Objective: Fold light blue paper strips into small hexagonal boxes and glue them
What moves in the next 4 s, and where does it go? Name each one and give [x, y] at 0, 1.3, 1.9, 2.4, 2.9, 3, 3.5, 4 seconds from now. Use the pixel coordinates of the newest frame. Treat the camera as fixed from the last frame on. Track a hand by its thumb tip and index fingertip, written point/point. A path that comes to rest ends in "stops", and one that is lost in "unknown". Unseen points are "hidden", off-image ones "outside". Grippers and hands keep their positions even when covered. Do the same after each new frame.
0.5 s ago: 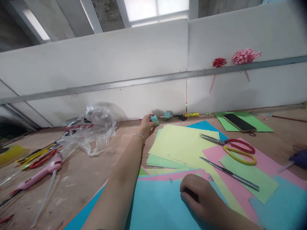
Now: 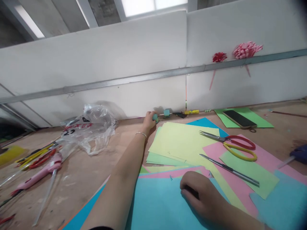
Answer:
left hand: [158, 116]/[157, 113] [155, 116]/[154, 113] [152, 116]/[152, 113] [155, 113]/[154, 110] [155, 114]/[157, 111] [153, 115]/[155, 110] [154, 110]/[151, 108] [179, 145]/[180, 146]
right hand: [186, 189]/[186, 194] [187, 188]/[186, 194] [187, 189]/[186, 195] [187, 188]/[186, 194] [186, 189]/[185, 195] [186, 189]/[185, 195] [186, 188]/[186, 194] [195, 172]/[191, 171]

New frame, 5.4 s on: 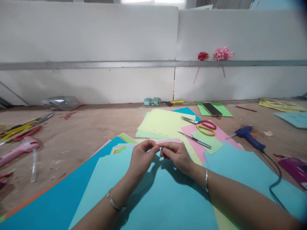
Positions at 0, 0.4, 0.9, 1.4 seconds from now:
left hand: [159, 146]/[156, 150] [161, 147]/[158, 152] outside [176, 222]/[178, 222]
right hand: [162, 149]/[156, 147] [162, 149]/[156, 148] [206, 122]/[217, 138] [212, 140]/[219, 142]

